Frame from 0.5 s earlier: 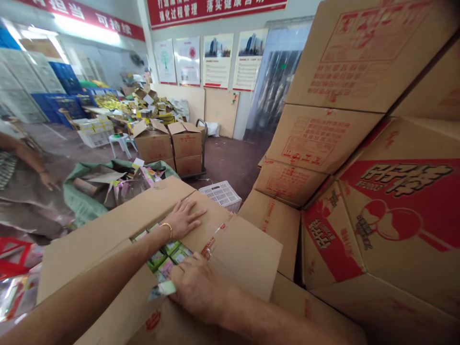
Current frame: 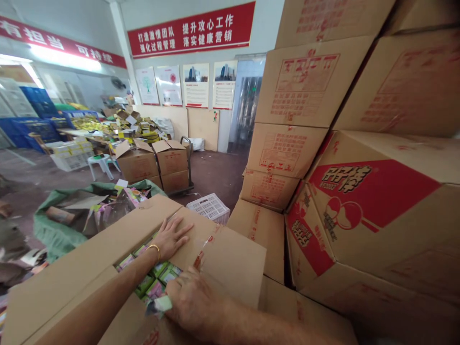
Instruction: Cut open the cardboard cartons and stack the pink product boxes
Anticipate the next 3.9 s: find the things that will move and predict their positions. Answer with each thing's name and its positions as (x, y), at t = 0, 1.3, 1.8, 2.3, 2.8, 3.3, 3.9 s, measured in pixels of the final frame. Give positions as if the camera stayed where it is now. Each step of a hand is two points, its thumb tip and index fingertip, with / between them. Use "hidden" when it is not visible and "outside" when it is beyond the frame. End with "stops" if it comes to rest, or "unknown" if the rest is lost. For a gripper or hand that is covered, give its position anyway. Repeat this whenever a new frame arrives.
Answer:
small white box cutter: (162, 304) (218, 224) (234, 218) (237, 215) (222, 220) (220, 222) (201, 237)
left hand: (188, 236)/(192, 224) (196, 251)/(203, 240) (214, 230)/(215, 232) (224, 219)/(220, 224) (200, 235)/(205, 228) (204, 241)/(209, 231) (190, 237)/(188, 226)
right hand: (158, 307)/(168, 298) (219, 225)/(218, 227) (230, 215)/(224, 219) (232, 213)/(225, 216) (218, 218)/(221, 225) (217, 222)/(221, 224) (201, 239)/(206, 239)

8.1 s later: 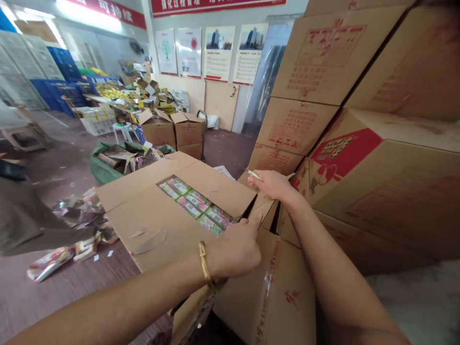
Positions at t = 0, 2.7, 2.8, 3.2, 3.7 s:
large cardboard carton of pink and green product boxes: (183, 220) (178, 238) (177, 242) (177, 268) (170, 264)
small white box cutter: (254, 175) (256, 194) (261, 204) (289, 287) (177, 273)
left hand: (252, 246)/(262, 218) (131, 250)/(123, 234) (124, 247)/(116, 232) (117, 240)/(120, 226) (116, 246)/(123, 236)
right hand: (250, 176)/(252, 181) (254, 194)/(253, 195) (257, 203)/(256, 203) (280, 280)/(276, 274) (191, 271)/(182, 270)

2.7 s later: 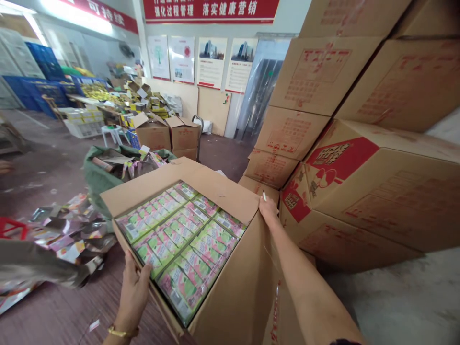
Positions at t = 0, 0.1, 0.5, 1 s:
large cardboard carton of pink and green product boxes: (193, 244) (193, 248) (197, 277) (191, 272)
small white box cutter: (264, 197) (270, 207) (310, 287) (202, 281)
left hand: (148, 259)/(135, 242) (140, 257)/(127, 241) (131, 250)/(129, 234) (130, 256)/(134, 245)
right hand: (263, 197)/(261, 198) (267, 206)/(265, 207) (303, 281)/(294, 275) (218, 278)/(207, 277)

